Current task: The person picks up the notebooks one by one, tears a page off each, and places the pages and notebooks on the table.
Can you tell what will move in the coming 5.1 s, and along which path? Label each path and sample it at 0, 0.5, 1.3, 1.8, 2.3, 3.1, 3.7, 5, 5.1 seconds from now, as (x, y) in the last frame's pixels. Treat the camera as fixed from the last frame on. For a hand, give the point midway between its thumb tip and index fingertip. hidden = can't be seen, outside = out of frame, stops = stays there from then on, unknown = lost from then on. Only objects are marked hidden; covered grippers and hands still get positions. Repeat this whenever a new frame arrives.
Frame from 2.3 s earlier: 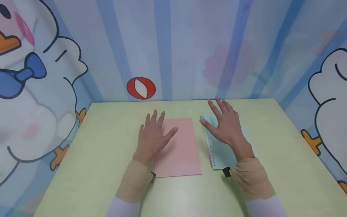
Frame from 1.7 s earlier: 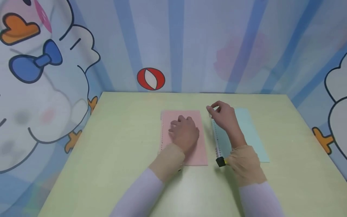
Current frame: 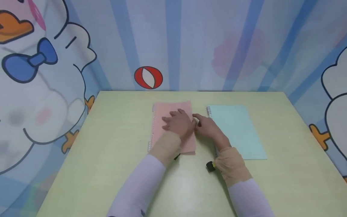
pink spiral notebook: (172, 128) (169, 127) (155, 127) (148, 126) (148, 129) stops
left hand: (185, 113) (179, 107) (137, 99) (112, 112) (112, 124) (159, 110) stops
right hand: (192, 119) (187, 121) (185, 123) (185, 122) (186, 122) (181, 107) (176, 109) (183, 104) (182, 104)

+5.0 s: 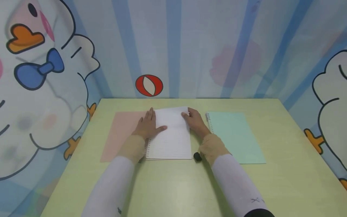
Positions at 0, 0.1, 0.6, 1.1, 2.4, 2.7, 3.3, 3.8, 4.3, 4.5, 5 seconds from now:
pink spiral notebook: (148, 135) (148, 135) (146, 134) (147, 134) (145, 126) hidden hidden hidden hidden (144, 125) (144, 124)
white lined page: (170, 133) (170, 133) (170, 132) (170, 133) (167, 122) (167, 121) (179, 118) (186, 134) (180, 161) (177, 166) (173, 174)
right hand: (182, 110) (182, 110) (183, 107) (182, 120) (180, 120) (181, 120) (189, 114) (193, 124) (186, 140) (179, 145) (173, 150)

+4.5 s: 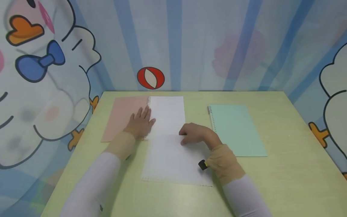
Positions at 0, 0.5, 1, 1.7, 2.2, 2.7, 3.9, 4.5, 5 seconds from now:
pink spiral notebook: (145, 118) (146, 118) (145, 119) (146, 118) (146, 118) (146, 118) (155, 117) (163, 117) (164, 116)
white lined page: (178, 159) (173, 167) stops
left hand: (154, 114) (154, 114) (152, 112) (123, 122) (122, 121) (120, 118) (135, 100) (162, 100) (180, 113)
right hand: (180, 138) (173, 144) (175, 141) (175, 127) unknown

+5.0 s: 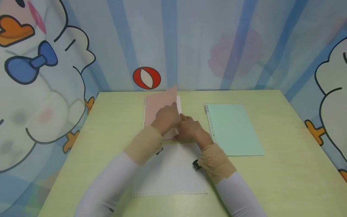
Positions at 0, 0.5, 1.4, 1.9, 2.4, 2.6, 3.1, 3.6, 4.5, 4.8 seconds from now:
left hand: (177, 113) (177, 121) (176, 123) (170, 97) (166, 99) (164, 98) (179, 103) (219, 132) (237, 124) (240, 124)
right hand: (173, 126) (180, 121) (191, 97) (200, 94) (205, 96) unknown

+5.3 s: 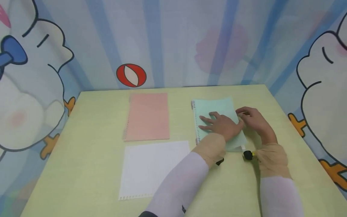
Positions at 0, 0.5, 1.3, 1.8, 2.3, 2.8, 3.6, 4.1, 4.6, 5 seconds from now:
mint green spiral notebook: (219, 124) (218, 124) (211, 125) (199, 125) (197, 125) stops
left hand: (227, 118) (221, 110) (196, 102) (162, 117) (157, 126) (183, 112) (198, 112) (198, 112) unknown
right hand: (231, 113) (225, 117) (220, 118) unknown

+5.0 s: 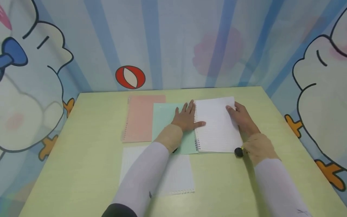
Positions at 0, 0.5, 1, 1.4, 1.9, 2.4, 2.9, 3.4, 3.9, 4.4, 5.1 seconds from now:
white lined page: (219, 125) (220, 124) (220, 124) (224, 126) (233, 124) (244, 117) (261, 125) stops
left hand: (197, 112) (198, 117) (198, 127) unknown
right hand: (223, 104) (229, 103) (230, 105) (233, 106) (245, 103) (251, 99) (266, 108) (264, 112) (260, 101) (222, 112) (219, 123)

